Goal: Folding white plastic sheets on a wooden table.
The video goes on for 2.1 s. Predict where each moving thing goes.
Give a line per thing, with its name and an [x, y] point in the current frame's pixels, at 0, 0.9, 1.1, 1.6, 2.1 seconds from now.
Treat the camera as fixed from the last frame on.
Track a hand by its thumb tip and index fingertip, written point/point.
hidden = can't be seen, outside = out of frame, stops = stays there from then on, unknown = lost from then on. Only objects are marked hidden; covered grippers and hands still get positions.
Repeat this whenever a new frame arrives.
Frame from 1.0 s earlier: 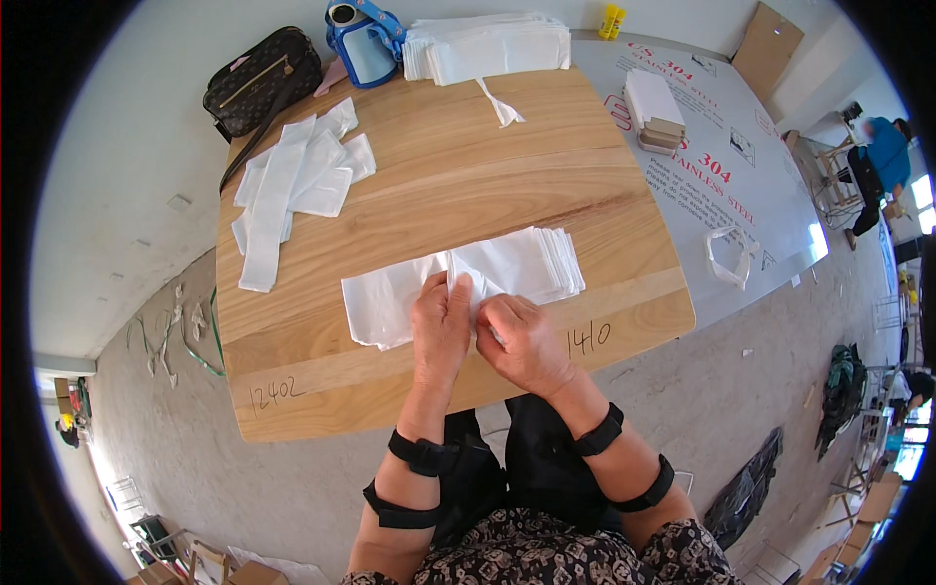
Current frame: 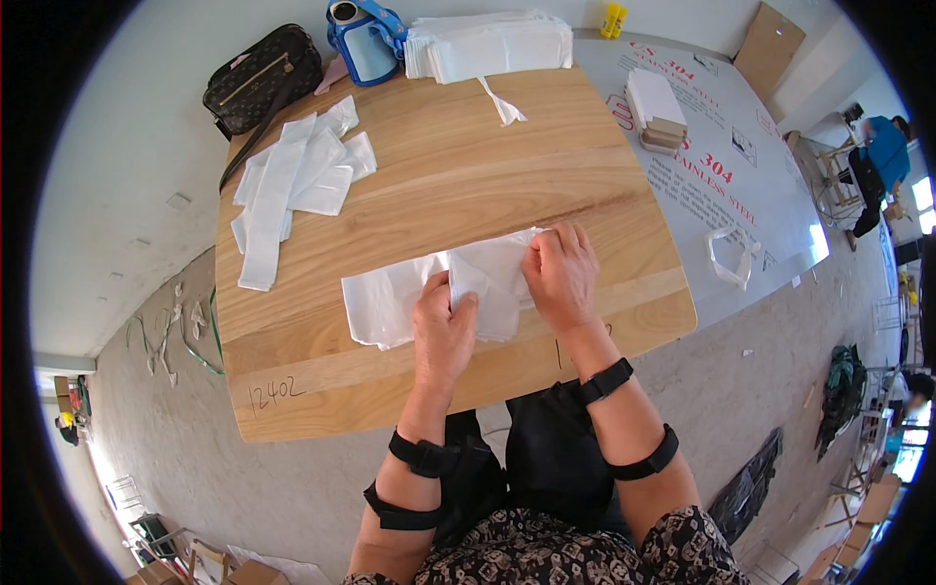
left hand: [470, 298]/[467, 285] [468, 285]/[466, 299] [465, 280]/[465, 300] [457, 275]/[464, 289] [461, 276]/[462, 304]
right hand: [535, 251]/[541, 250] [504, 303]/[502, 292] [499, 305]/[499, 298] [509, 296]/[507, 284] [530, 277]/[526, 268]

